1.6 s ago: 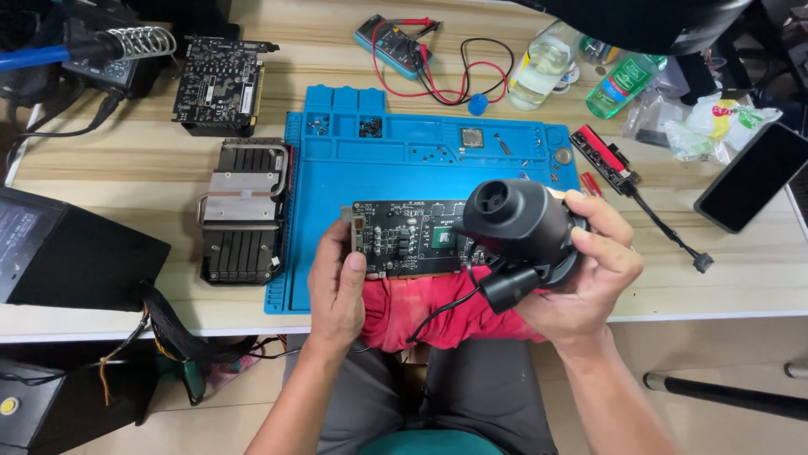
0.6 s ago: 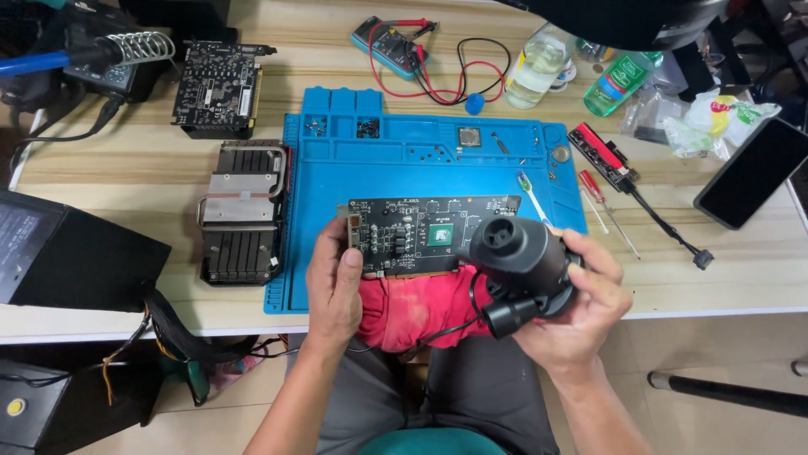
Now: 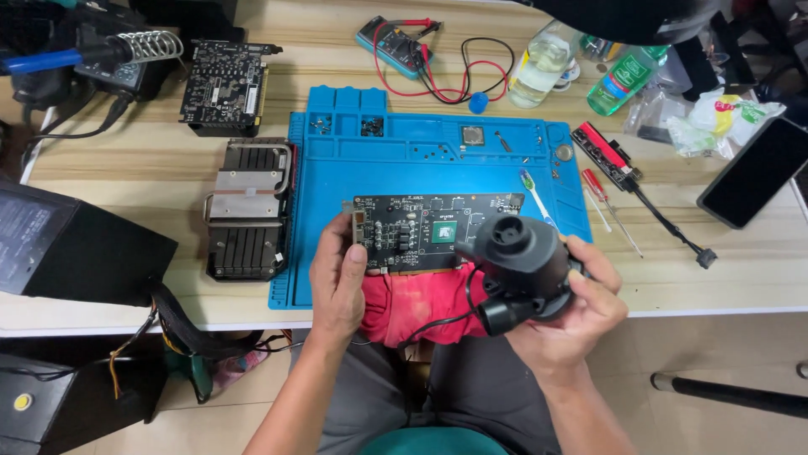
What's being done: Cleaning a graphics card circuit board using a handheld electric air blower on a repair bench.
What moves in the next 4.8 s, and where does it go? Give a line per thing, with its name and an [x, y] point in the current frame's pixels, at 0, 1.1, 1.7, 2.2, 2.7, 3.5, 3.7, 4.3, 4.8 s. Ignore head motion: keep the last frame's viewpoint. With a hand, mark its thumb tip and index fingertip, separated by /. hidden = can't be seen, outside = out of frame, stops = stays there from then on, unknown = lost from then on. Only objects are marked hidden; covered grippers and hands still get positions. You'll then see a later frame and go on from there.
black electric air blower: [525, 265] [513, 218] [522, 193] [510, 208] [546, 204] [524, 243] [516, 228] [520, 218] [508, 213]
right hand: [495, 303]/[579, 285] [492, 275]/[570, 212] [492, 239]/[584, 193] [479, 250]/[569, 205] [515, 250]/[607, 211] [499, 277]/[579, 256] [486, 271]/[576, 234] [487, 259]/[573, 222] [485, 251]/[569, 212]

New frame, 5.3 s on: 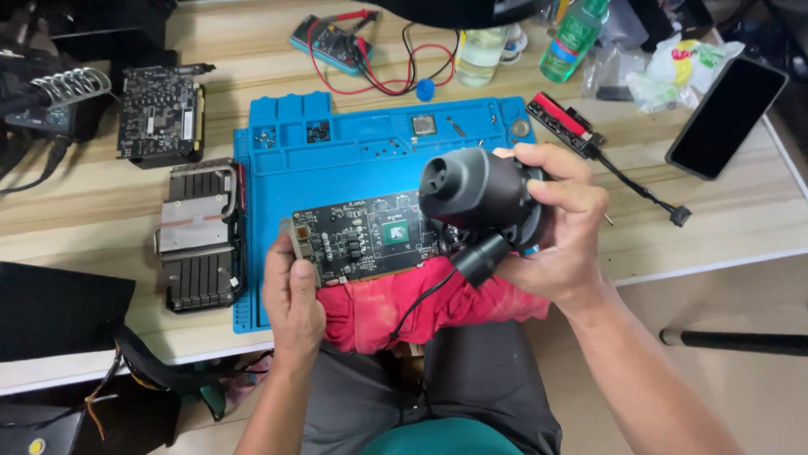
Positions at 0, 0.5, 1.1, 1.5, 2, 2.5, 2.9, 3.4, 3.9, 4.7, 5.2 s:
black electric air blower: [486, 205] [515, 198] [505, 210] [499, 211] [503, 187] [491, 190] [492, 229] [486, 235] [488, 231] [458, 253] [471, 230]
right hand: [474, 253]/[542, 195] [496, 242]/[571, 189] [498, 256]/[564, 201] [487, 254]/[555, 202] [491, 235]/[563, 179] [477, 245]/[549, 178] [482, 280]/[547, 220] [475, 273]/[539, 229] [471, 276]/[542, 229] [443, 303]/[504, 243] [455, 269]/[522, 227]

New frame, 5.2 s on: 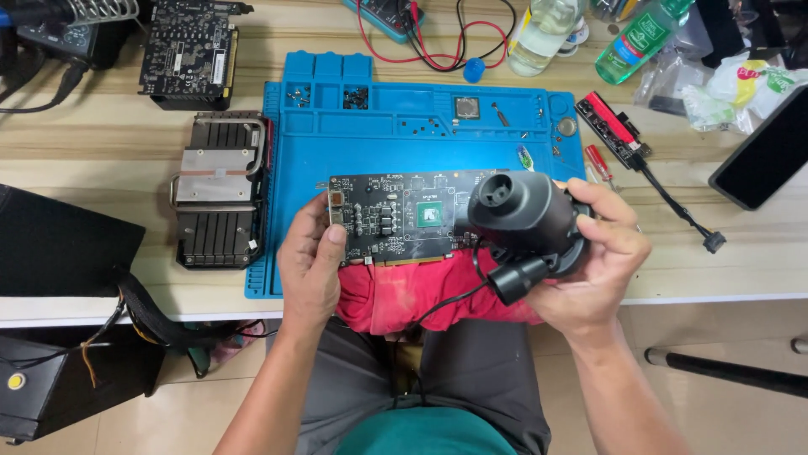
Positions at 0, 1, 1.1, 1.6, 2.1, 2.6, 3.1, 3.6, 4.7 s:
black electric air blower: [528, 226] [476, 221] [471, 239] [496, 203] [506, 187] [495, 185] [485, 207] [461, 219] [543, 197]
right hand: [500, 264]/[590, 231] [454, 256]/[532, 215] [452, 294]/[525, 232] [471, 239]/[556, 204] [477, 241]/[570, 189] [472, 229]/[562, 184] [459, 253]/[551, 205] [451, 263]/[522, 212] [510, 242]/[613, 202]

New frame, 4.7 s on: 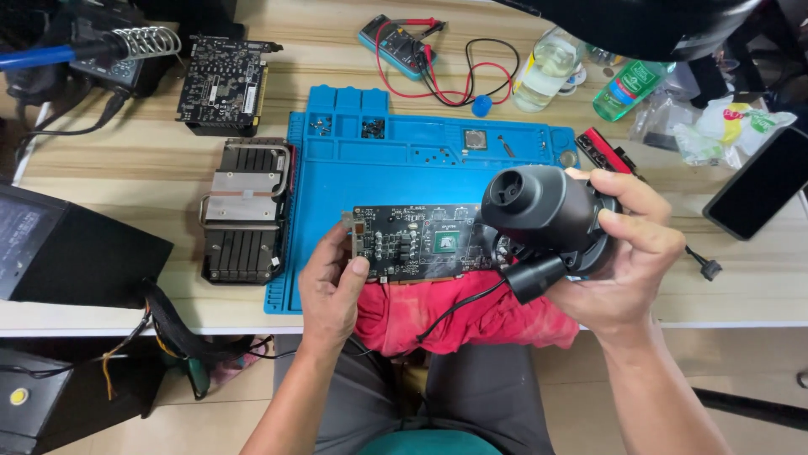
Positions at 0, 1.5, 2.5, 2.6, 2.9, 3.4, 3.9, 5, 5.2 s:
black electric air blower: [549, 222] [546, 271] [538, 282] [554, 270] [540, 284] [557, 266] [548, 269] [568, 234] [527, 234]
right hand: [519, 263]/[612, 229] [511, 319]/[601, 282] [506, 315]/[590, 292] [519, 327]/[608, 286] [507, 320]/[592, 290] [522, 331]/[614, 279] [514, 325]/[606, 281] [531, 272]/[630, 251] [501, 279]/[591, 244]

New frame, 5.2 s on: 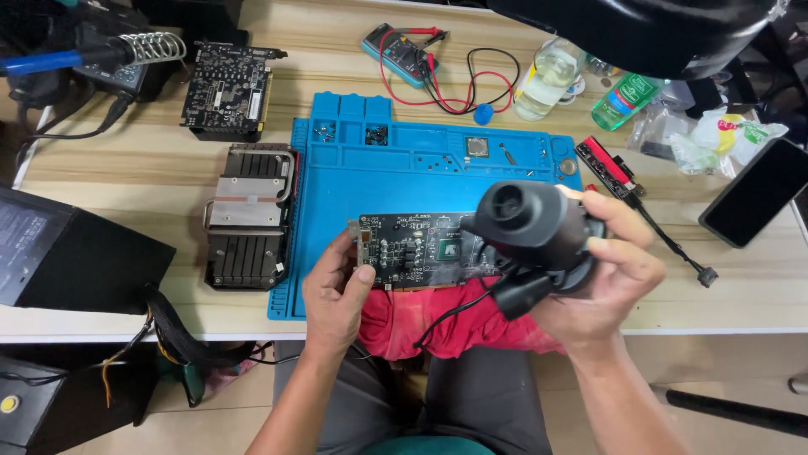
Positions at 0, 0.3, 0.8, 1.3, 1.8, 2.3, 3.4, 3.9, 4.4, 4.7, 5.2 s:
black electric air blower: [535, 239] [507, 252] [528, 233] [519, 239] [549, 248] [543, 252] [520, 247] [495, 241] [490, 217] [485, 234] [472, 241]
left hand: [368, 269]/[357, 229] [370, 267]/[355, 228] [370, 268]/[356, 229] [369, 270]/[354, 231] [371, 278]/[356, 236] [369, 277]/[353, 235] [363, 246]/[349, 226] [365, 246]/[346, 228] [368, 249]/[348, 231] stops
right hand: [509, 283]/[599, 249] [485, 285]/[570, 259] [500, 273]/[590, 241] [491, 286]/[582, 247] [523, 305]/[614, 259] [529, 308]/[611, 263] [489, 282]/[577, 261] [464, 261]/[542, 248] [464, 241]/[542, 220] [465, 251]/[537, 235] [445, 265]/[521, 242]

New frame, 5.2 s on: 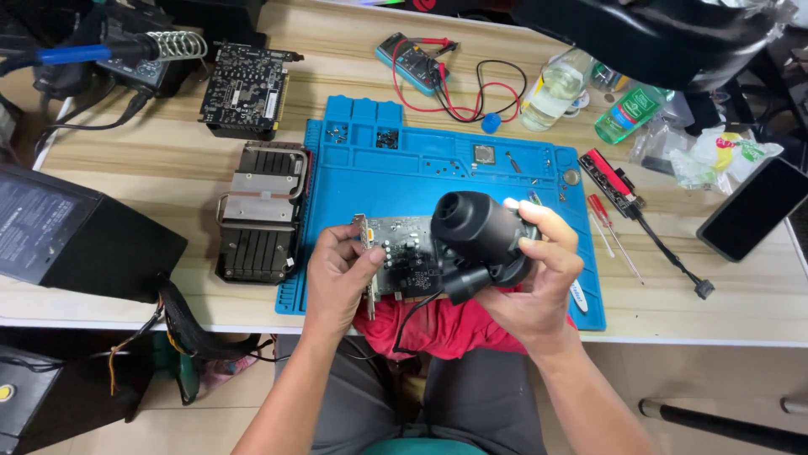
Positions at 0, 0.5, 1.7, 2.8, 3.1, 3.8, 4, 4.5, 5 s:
black electric air blower: [482, 241] [481, 234] [526, 225] [536, 241] [551, 256] [558, 274] [565, 280] [567, 285] [552, 294]
left hand: [379, 250]/[356, 230] [381, 252]/[358, 232] [375, 252]/[357, 229] [372, 253]/[358, 228] [376, 258]/[359, 229] [375, 266]/[358, 226] stops
right hand: [455, 265]/[530, 244] [459, 255]/[530, 233] [496, 256]/[579, 225] [497, 268]/[586, 249] [517, 284]/[607, 268] [513, 305]/[610, 289] [525, 305]/[618, 294] [531, 322]/[622, 303] [513, 321]/[605, 312]

